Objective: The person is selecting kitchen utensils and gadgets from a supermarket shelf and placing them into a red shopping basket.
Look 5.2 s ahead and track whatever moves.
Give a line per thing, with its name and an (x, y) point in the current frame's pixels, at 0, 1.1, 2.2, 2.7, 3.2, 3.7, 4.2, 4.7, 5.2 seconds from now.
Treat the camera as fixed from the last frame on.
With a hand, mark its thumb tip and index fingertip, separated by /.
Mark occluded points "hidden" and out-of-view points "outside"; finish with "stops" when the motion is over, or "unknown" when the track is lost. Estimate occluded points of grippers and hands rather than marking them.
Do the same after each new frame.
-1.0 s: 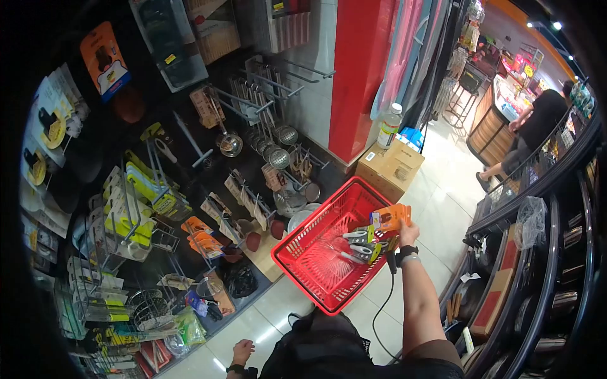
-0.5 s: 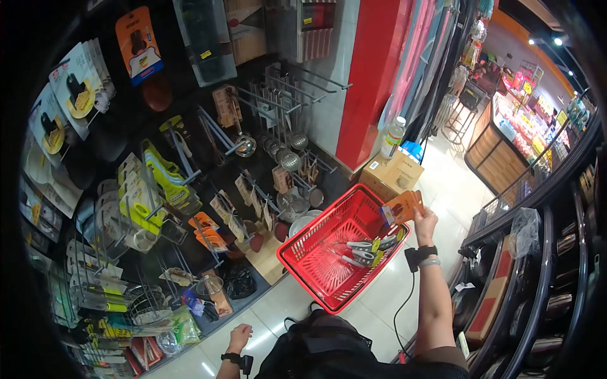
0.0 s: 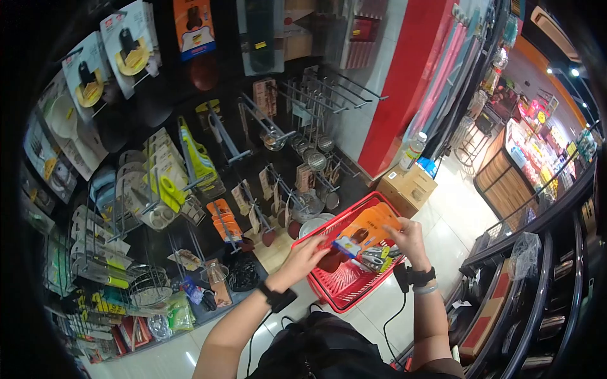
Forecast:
brown spatula on orange card: (352, 241) (270, 282) (239, 256) (237, 248) (235, 240) (235, 240) (235, 240) hidden hidden
brown spatula on orange card: (359, 235) (366, 241) (313, 286) (308, 284) (292, 282) (271, 287) (249, 269) (239, 260) (234, 248)
brown spatula on orange card: (366, 231) (375, 239) (325, 288) (320, 283) (305, 277) (286, 277) (306, 276) (308, 280) (301, 284)
left hand: (334, 247)/(331, 234) (249, 283)/(255, 281) (231, 252)/(233, 255) (229, 245)/(231, 247) (243, 259)/(239, 256) (271, 285)/(270, 280) (239, 260)/(239, 261) (232, 255)/(233, 258) (229, 243)/(229, 248)
right hand: (384, 229)/(387, 228) (407, 230)/(407, 226) (347, 283)/(351, 278) (338, 284)/(339, 280) (315, 273)/(320, 270) (290, 276)/(293, 271) (317, 274)/(319, 272) (318, 278)/(321, 275) (313, 283)/(314, 280)

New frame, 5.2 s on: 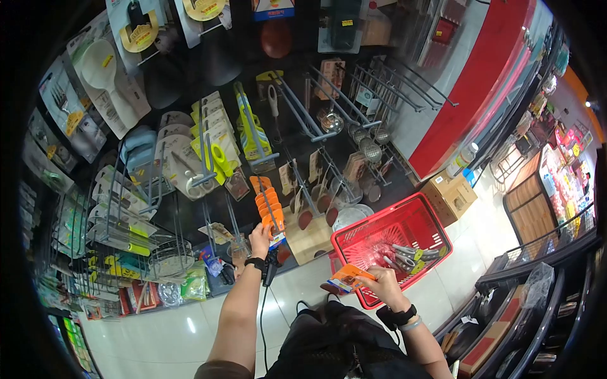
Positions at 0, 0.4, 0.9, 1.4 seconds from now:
brown spatula on orange card: (346, 279) (335, 280) (290, 265) (280, 240)
left hand: (269, 225)/(267, 229) (298, 262)/(295, 248) (279, 252)/(282, 254) (271, 233)/(274, 232)
right hand: (359, 279)/(360, 276) (341, 277)/(345, 276) (331, 274)/(330, 266) (365, 283)/(363, 277)

